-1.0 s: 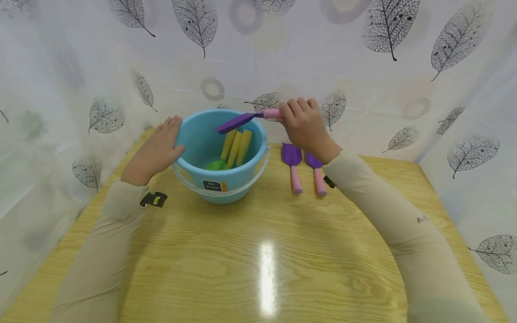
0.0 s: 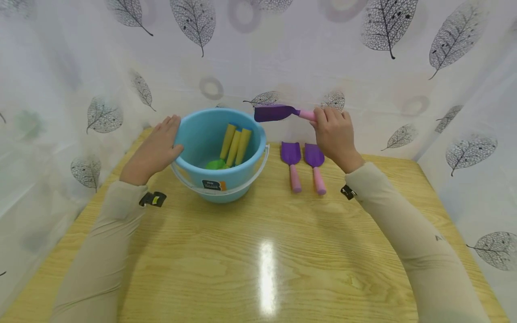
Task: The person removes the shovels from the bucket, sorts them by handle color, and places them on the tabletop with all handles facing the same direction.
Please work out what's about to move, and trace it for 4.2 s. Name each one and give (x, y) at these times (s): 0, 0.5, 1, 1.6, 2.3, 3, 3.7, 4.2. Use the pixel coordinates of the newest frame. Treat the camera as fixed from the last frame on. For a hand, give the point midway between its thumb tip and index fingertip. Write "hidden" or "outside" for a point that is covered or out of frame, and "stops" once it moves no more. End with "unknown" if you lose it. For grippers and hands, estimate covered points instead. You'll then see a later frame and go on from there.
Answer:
purple shovel with pink handle: (294, 111) (314, 120) (332, 129) (341, 138) (349, 145) (353, 154) (354, 157) (354, 160)
right hand: (314, 116) (333, 126) (349, 138) (359, 149) (365, 159) (368, 164) (369, 168) (371, 172)

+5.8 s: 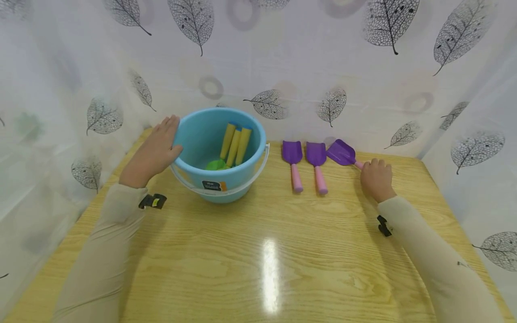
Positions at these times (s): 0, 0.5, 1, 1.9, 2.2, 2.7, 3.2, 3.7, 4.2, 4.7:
purple shovel with pink handle: (354, 161) (352, 164) (351, 165) (346, 167) stops
right hand: (370, 172) (365, 175) (354, 171) (350, 175) stops

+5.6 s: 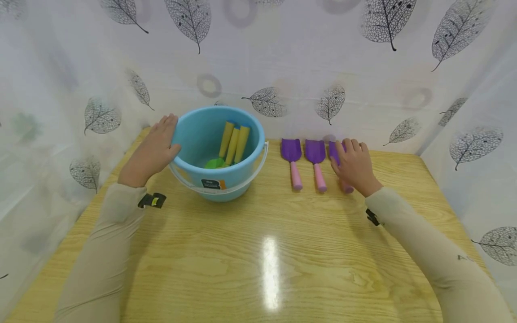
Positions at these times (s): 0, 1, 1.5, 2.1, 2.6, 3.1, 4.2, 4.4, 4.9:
right hand: (336, 149) (309, 125) (289, 114) (258, 111) (240, 126) (235, 133) stops

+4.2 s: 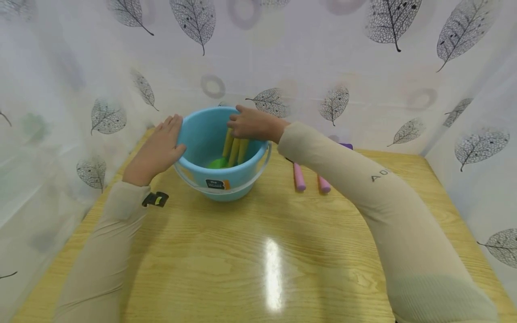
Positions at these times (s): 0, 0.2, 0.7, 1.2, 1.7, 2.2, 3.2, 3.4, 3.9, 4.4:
green shovel with yellow handle: (242, 155) (240, 155) (240, 155) (242, 156) (243, 156) (244, 156) (245, 155) (247, 152) (251, 141) (250, 136)
right hand: (237, 134) (236, 134) (237, 137) (243, 140) (245, 143) (250, 143) (247, 140) (248, 134) (258, 118) (264, 114)

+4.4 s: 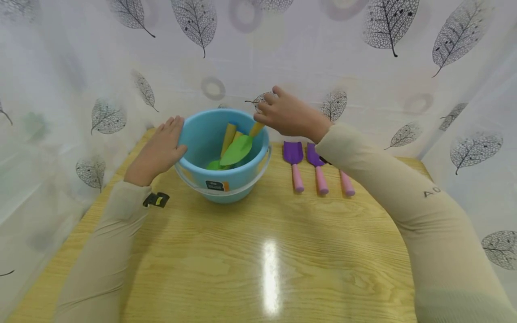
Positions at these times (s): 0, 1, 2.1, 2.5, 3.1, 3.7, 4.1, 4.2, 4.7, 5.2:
green shovel with yellow handle: (250, 137) (261, 130) (287, 123) (304, 124) (334, 127) (351, 135) (358, 140) (360, 141) (370, 147) (378, 151)
right hand: (263, 116) (281, 119) (313, 118) (327, 120) (356, 125) (374, 134) (380, 139) (381, 140) (391, 147) (397, 153)

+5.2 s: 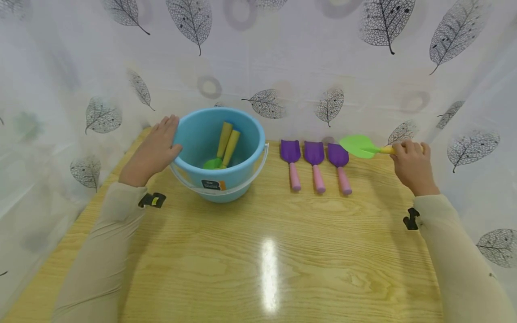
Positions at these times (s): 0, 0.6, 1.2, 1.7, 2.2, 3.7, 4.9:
green shovel with yellow handle: (376, 150) (382, 158) (388, 165) (388, 169) (387, 171) (390, 175) (389, 177)
right hand: (395, 152) (401, 161) (406, 169) (406, 172) (405, 173) (405, 175) (403, 178)

